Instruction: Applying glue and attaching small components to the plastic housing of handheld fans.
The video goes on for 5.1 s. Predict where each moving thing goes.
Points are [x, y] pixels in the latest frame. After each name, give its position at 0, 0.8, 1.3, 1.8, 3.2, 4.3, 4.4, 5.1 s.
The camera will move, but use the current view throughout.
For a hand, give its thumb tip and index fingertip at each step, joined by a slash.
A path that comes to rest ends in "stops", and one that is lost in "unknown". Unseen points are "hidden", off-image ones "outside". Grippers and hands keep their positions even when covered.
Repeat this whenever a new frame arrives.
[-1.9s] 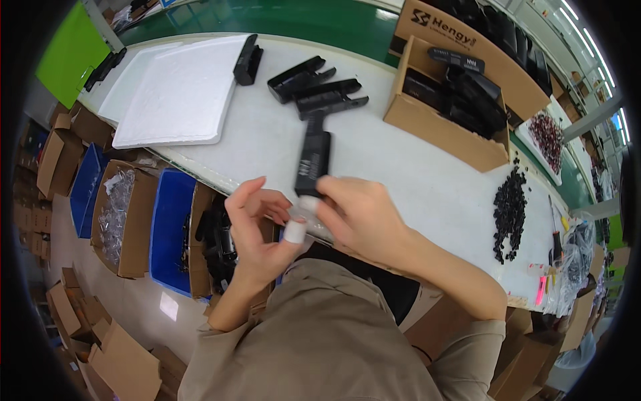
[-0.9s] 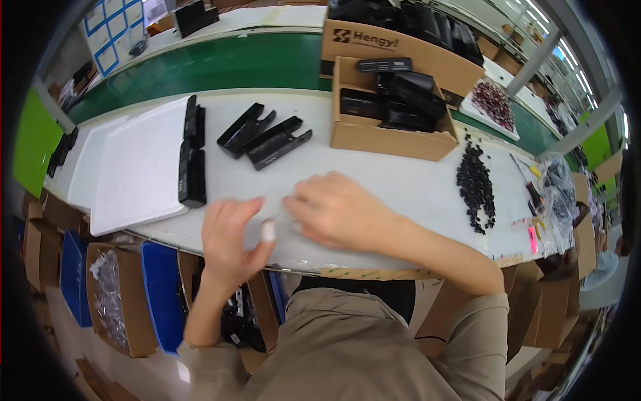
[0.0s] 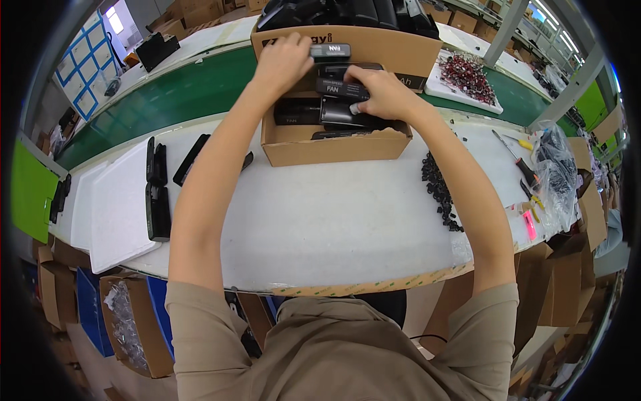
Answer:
black plastic fan housing: [322, 52] [292, 221] [317, 198] [341, 178] [327, 177] stops
black plastic fan housing: [346, 90] [365, 190] [373, 207] [367, 218] [358, 202] stops
black plastic fan housing: [349, 111] [373, 217] [371, 261] [364, 258] [368, 237] [373, 249] stops
left hand: [307, 57]/[303, 45] [282, 204]/[295, 204] [314, 216]/[317, 191] [325, 197]/[349, 179] [352, 257]/[357, 248] [354, 277]/[379, 247] [357, 277]/[380, 240] [344, 264]/[383, 232]
right hand: [360, 109]/[348, 80] [390, 209]/[376, 189] [398, 276]/[384, 257] [379, 276]/[359, 240] [444, 211]/[442, 202] [440, 213]/[430, 199] [440, 220]/[429, 201] [431, 210]/[433, 201]

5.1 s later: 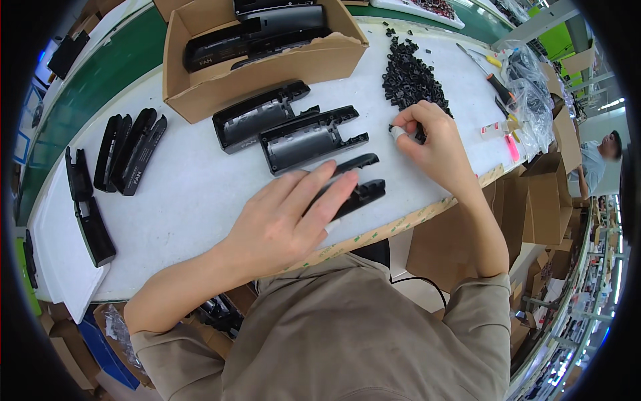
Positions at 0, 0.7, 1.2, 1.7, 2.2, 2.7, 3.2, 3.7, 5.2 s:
small glue bottle: [496, 129] [496, 129] [496, 129] [502, 170] [427, 190] [420, 193] [420, 192] [491, 166] [494, 130]
small black plastic component: [392, 127] [362, 199] hidden hidden hidden hidden hidden hidden hidden
left hand: [310, 223]/[350, 173] [317, 218]/[337, 188] [324, 219]/[339, 172] [326, 217]/[343, 178] [314, 217]/[344, 184] [314, 216]/[344, 186] [314, 214]/[344, 186] [322, 219]/[343, 181] [324, 218]/[343, 178]
right hand: [402, 134]/[402, 124] [393, 217]/[386, 206] [491, 140]/[516, 140] [517, 178]/[499, 163] [436, 177]/[427, 171] [417, 189]/[420, 175] [417, 187]/[421, 176] [512, 173]/[494, 160] [451, 159]/[445, 147]

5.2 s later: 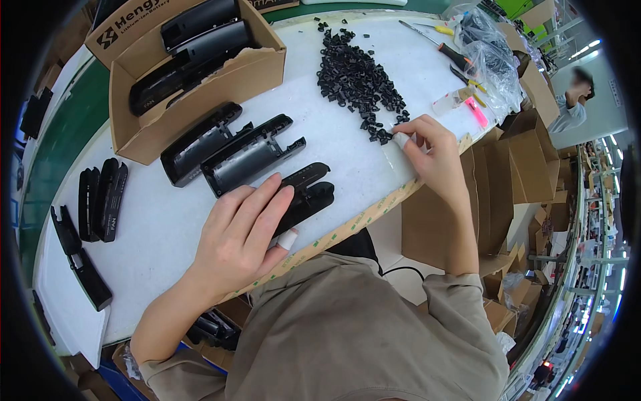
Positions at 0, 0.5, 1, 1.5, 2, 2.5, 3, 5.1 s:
black plastic fan housing: [249, 155] [249, 155] [249, 155] [255, 157] [263, 162] [256, 159] [258, 163] hidden
black plastic fan housing: [295, 199] [294, 199] [305, 221] [315, 223] stops
small glue bottle: [452, 100] [452, 100] [452, 100] [452, 100] [452, 100] [452, 100] [469, 109] [349, 140]
small black plastic component: [392, 132] [402, 136] [401, 142] [311, 138] [291, 154] hidden hidden hidden
left hand: [282, 230]/[285, 190] [282, 233]/[287, 193] [319, 287]/[289, 209] [239, 203]/[232, 186] [247, 209]/[247, 196] [247, 207]/[248, 206] [244, 208]/[246, 207] unknown
right hand: [409, 141]/[399, 130] [413, 144]/[408, 141] [416, 151]/[408, 144] [337, 142]/[322, 132] [317, 155]/[301, 149] [483, 129]/[482, 118] [470, 107]/[459, 95] [345, 130]/[340, 131]

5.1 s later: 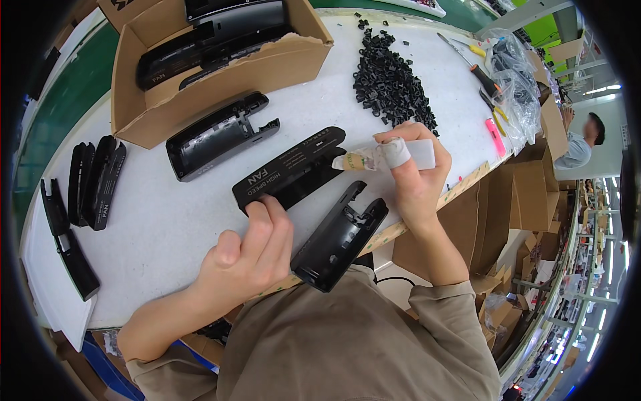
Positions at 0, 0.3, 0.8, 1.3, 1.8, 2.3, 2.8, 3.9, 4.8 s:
black plastic fan housing: [218, 137] [218, 137] [218, 137] [225, 132] [226, 142] [231, 149] [237, 149] stops
black plastic fan housing: hidden [289, 170] [291, 167] [285, 198] stops
small glue bottle: [389, 157] [427, 150] [493, 123] [478, 118] stops
small black plastic component: hidden hidden hidden hidden hidden [364, 107] [366, 107] [271, 135] hidden
right hand: [385, 146]/[376, 143] [458, 136]/[433, 134] [482, 123]/[486, 109] [462, 124]/[488, 107] [401, 125]/[399, 114] [381, 109]/[370, 105] [377, 115]/[376, 107] [293, 137]/[286, 126] [515, 166]/[515, 155]

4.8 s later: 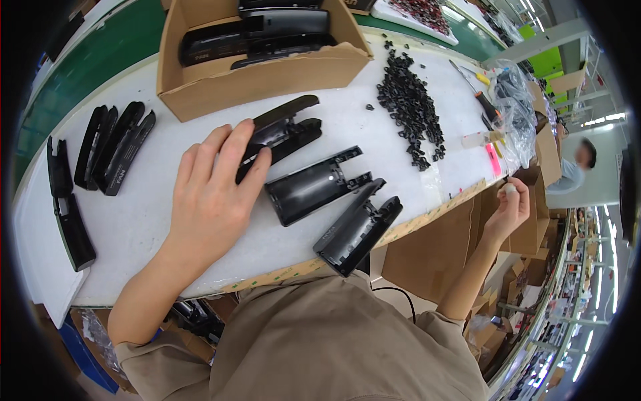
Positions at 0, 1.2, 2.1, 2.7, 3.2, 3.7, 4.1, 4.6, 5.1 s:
small glue bottle: [481, 139] [369, 113] [355, 119] [358, 117] [481, 130] [513, 138] [493, 135] [483, 131] [481, 124]
left hand: [244, 178]/[255, 152] [242, 178]/[255, 154] [242, 181]/[256, 157] [241, 181]/[257, 157] [234, 182]/[259, 151] [229, 183]/[265, 150] [235, 176]/[260, 146] [240, 173]/[262, 145] [244, 176]/[261, 131]
right hand: [509, 184]/[510, 174] [375, 101]/[365, 102] [354, 115]/[348, 107] [362, 111]/[353, 105] [490, 143]/[468, 125] [516, 153]/[498, 126] [488, 137]/[488, 123] [472, 133]/[474, 124] [481, 158]/[488, 143]

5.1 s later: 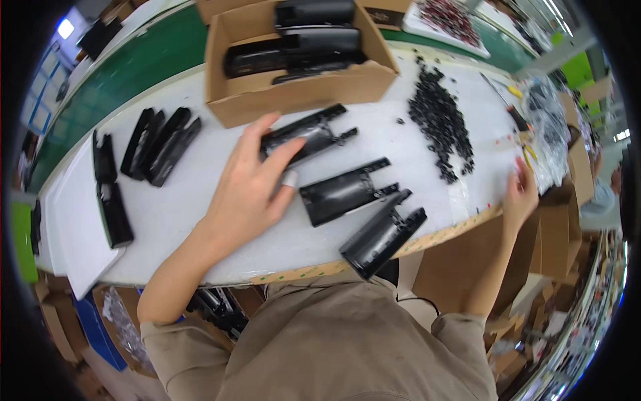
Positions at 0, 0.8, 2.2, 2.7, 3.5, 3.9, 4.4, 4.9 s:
black plastic fan housing: [115, 216] [115, 216] [115, 216] [115, 216] [115, 216] [115, 216] [128, 218] [120, 215]
pair of black plastic fan housings: [159, 145] [161, 140] [60, 225] [56, 212] stops
left hand: [282, 180]/[299, 140] [153, 146]/[134, 134] [61, 227]/[58, 217] [55, 213]/[44, 199] [45, 208]/[49, 203] [116, 166]/[93, 140] [124, 188]/[115, 158] [107, 200]/[108, 171]
right hand: [514, 175]/[520, 160] [505, 177]/[503, 169] [508, 169]/[505, 162] [507, 171]/[505, 163] [507, 172]/[505, 163] [507, 174]/[505, 166] stops

